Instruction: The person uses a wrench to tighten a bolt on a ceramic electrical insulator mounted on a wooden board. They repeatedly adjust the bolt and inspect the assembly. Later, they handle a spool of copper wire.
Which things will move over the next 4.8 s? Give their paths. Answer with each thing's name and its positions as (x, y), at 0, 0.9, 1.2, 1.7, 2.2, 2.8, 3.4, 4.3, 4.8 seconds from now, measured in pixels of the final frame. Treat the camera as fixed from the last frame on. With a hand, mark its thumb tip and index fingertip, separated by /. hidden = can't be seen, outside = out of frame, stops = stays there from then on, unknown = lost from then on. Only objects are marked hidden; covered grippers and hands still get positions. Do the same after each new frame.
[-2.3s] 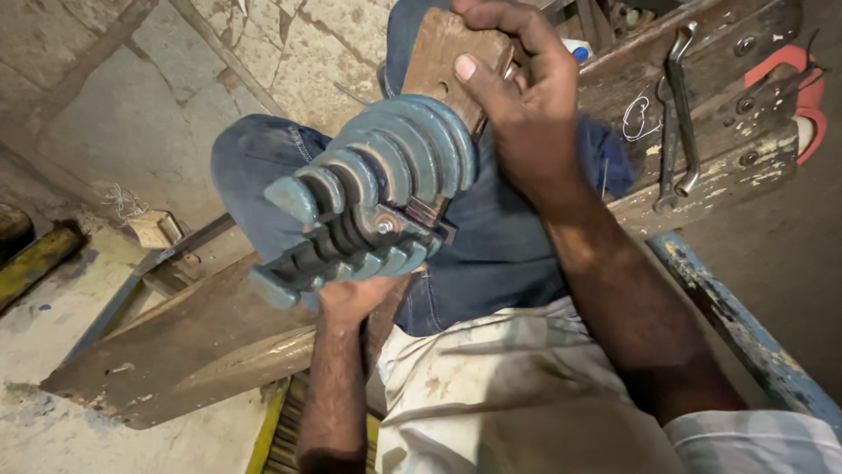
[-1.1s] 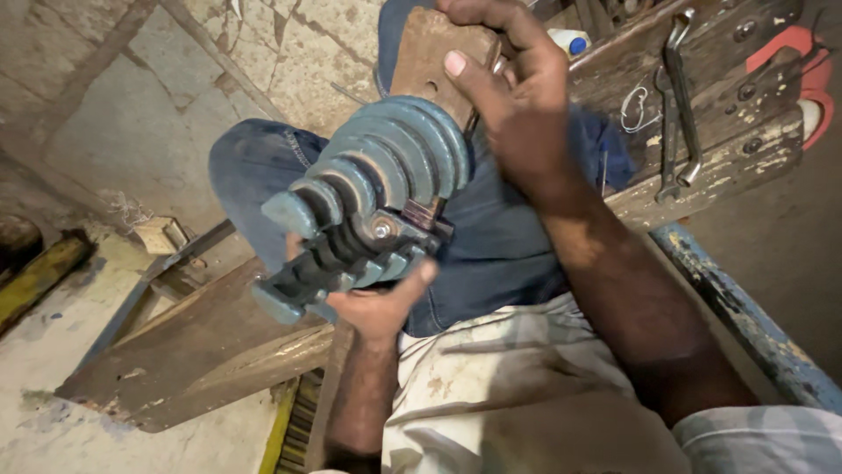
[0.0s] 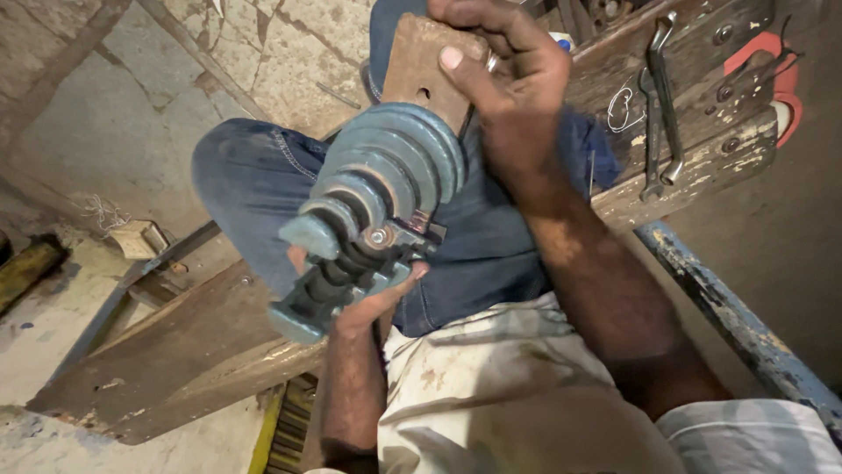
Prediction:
wooden board with blue stepped insulator pieces: (385, 208) (374, 212) (374, 213) (364, 211) (369, 210) (372, 210) (370, 207) (366, 211) (379, 224)
left hand: (421, 274)/(370, 225) (416, 264)/(310, 230) (411, 262)/(304, 229) (414, 280)/(281, 237) (381, 250)/(325, 247) (375, 246)/(313, 260) (412, 280)/(302, 216) (414, 291)/(328, 222) (420, 285)/(361, 234)
right hand: (449, 57)/(453, 12) (437, 53)/(439, 7) (437, 53)/(437, 7) (430, 50)/(426, 7) (432, 49)/(429, 8) (430, 51)/(428, 12) (435, 52)/(433, 19) (431, 60)/(431, 24) (444, 83)/(446, 47)

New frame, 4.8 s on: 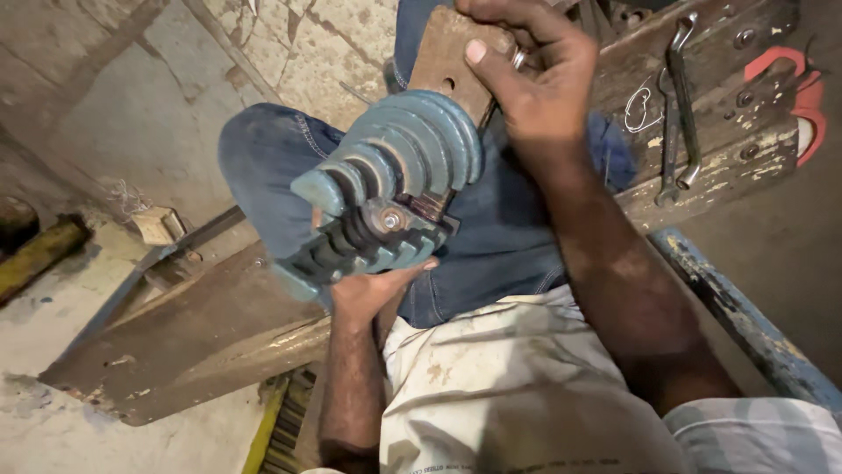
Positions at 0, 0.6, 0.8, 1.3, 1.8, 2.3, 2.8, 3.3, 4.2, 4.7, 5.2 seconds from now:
wooden board with blue stepped insulator pieces: (397, 195) (433, 220) (408, 215) (419, 219) (410, 217) (387, 204) (403, 205) (396, 195) (393, 186) (401, 200) (395, 211)
flat open-ended wrench: (670, 141) (670, 141) (665, 139) (652, 134) (681, 162) (769, 184) (590, 254) (494, 237) (480, 249) (477, 215) (461, 136)
offset ring wrench: (685, 103) (685, 103) (685, 103) (662, 103) (688, 144) (803, 183) (662, 306) (510, 259) (481, 280) (481, 245) (498, 217)
left hand: (433, 267)/(378, 210) (434, 285)/(376, 208) (431, 285)/(366, 204) (437, 297)/(376, 227) (436, 298)/(410, 264) (410, 296)/(359, 238) (416, 300)/(382, 238) (412, 291)/(381, 229) (373, 278)/(305, 233) (422, 265)/(400, 249) (425, 242)/(393, 235)
right hand: (471, 50)/(475, 13) (553, 132)/(580, 81) (630, 149)/(653, 118) (666, 143)/(703, 132) (695, 174)/(720, 168) (769, 229)/(764, 206) (680, 284)/(621, 251) (508, 238)/(502, 208) (573, 269)/(511, 234) (453, 271)/(457, 261) (455, 295)/(490, 269)

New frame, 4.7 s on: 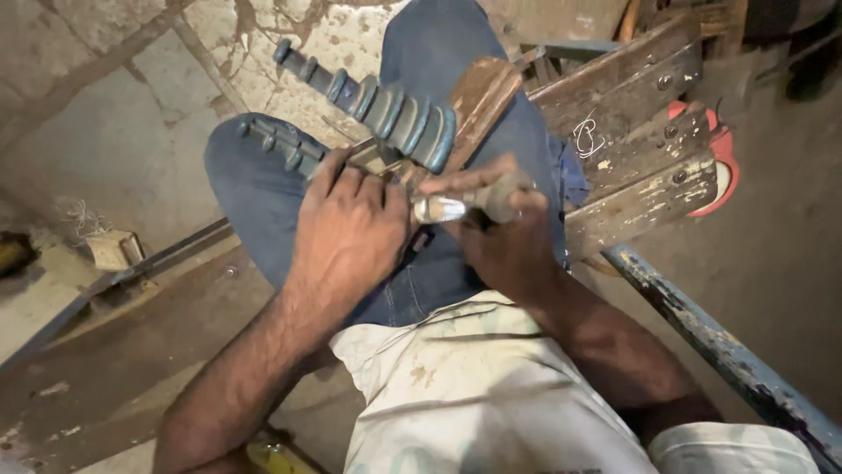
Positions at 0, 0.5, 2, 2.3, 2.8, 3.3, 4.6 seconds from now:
wooden board with blue stepped insulator pieces: (388, 147) (382, 161) (395, 178) (394, 175) (394, 166) (396, 181) (382, 210)
flat open-ended wrench: (454, 194) (439, 137) (416, 111) (413, 110) (428, 111) (428, 118) (605, 136)
offset ring wrench: (458, 211) (470, 200) (396, 304) (399, 299) (479, 222) (551, 206) (662, 131)
left hand: (404, 211)/(385, 195) (408, 190)/(378, 190) (398, 175)/(372, 190) (396, 172)/(374, 189) (409, 178)/(378, 192) (418, 197)/(393, 179) (406, 236)/(377, 195)
right hand: (434, 210)/(438, 193) (436, 210)/(469, 180) (332, 449)/(359, 379) (372, 460)/(398, 380) (606, 125)/(544, 200) (521, 207)/(519, 174) (649, 104)/(689, 36)

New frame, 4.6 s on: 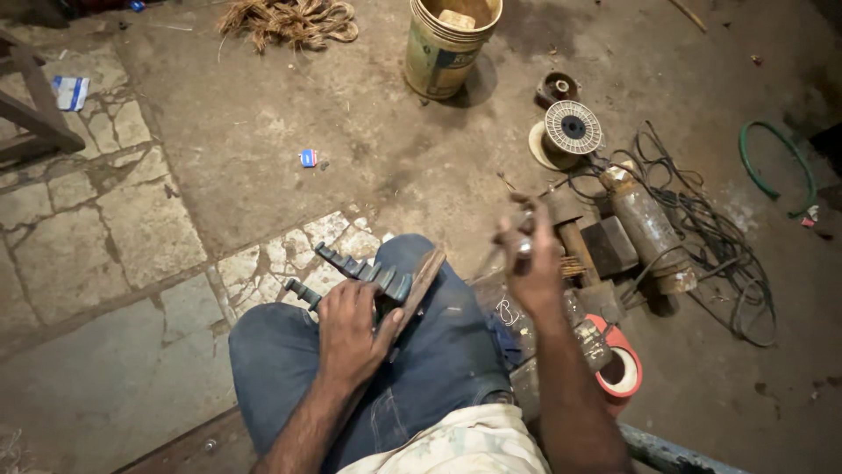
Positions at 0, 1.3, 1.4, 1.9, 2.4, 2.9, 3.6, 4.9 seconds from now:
wooden board with blue stepped insulator pieces: (384, 296) (386, 296) (384, 294) (371, 289) (370, 287) (347, 316) (356, 303) (339, 318)
flat open-ended wrench: (500, 250) hidden hidden (523, 298) (523, 298) (523, 298) (520, 294) (523, 286)
offset ring wrench: (524, 244) hidden hidden (540, 303) stops
left hand: (399, 312)/(381, 289) (381, 308)/(308, 285) (393, 309)/(319, 285) (375, 320)/(289, 295) (403, 334)/(341, 279) (379, 360)/(346, 321) (385, 350)/(339, 304) (357, 368)/(342, 346)
right hand: (509, 224)/(516, 203) (514, 258)/(527, 242) (494, 250)/(500, 237) (409, 220)/(387, 214) (400, 218)/(374, 214) (419, 234)/(416, 223) (537, 297)/(541, 291) (524, 290)/(526, 295)

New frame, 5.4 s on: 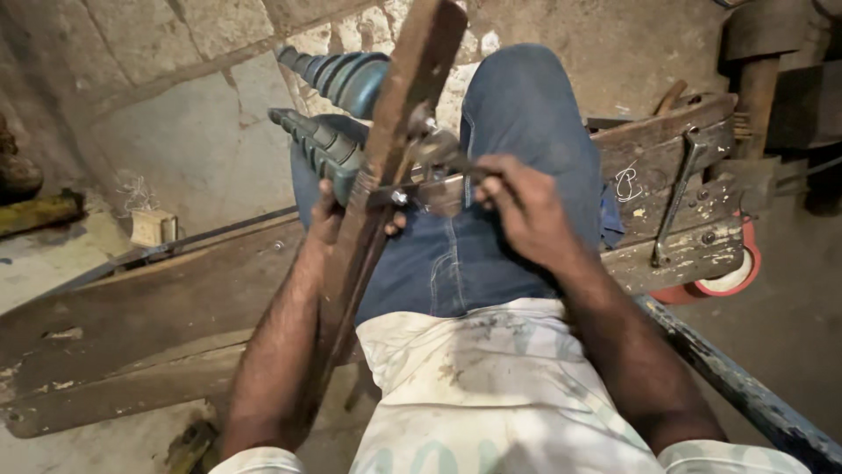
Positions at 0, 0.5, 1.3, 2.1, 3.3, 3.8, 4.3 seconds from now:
wooden board with blue stepped insulator pieces: (366, 151) (357, 152) (357, 150) (410, 176) (438, 156) stops
flat open-ended wrench: (467, 166) (483, 137) (418, 166) (542, 34) (535, 35) stops
left hand: (314, 182)/(389, 174) (297, 173)/(383, 158) (294, 172)/(379, 162) (415, 241)/(398, 211) (443, 201)/(377, 154) (435, 212)/(373, 160) (444, 215)/(382, 159)
right hand: (486, 177)/(477, 164) (485, 152)/(469, 138) (456, 161)/(437, 147) (553, 59)/(512, 45) (521, 62)/(517, 30) stops

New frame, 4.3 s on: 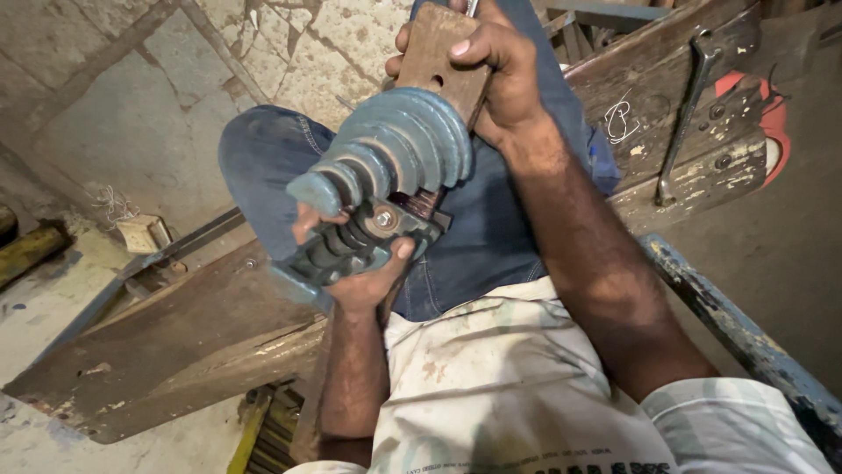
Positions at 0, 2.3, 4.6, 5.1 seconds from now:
wooden board with blue stepped insulator pieces: (387, 195) (403, 176) stops
flat open-ended wrench: (472, 8) hidden (444, 13) (442, 10)
left hand: (409, 247)/(324, 205) (446, 252)/(334, 183) (434, 236)/(353, 182) (439, 233)/(347, 168)
right hand: (465, 48)/(441, 4) outside (422, 4)/outside (421, 8)/outside

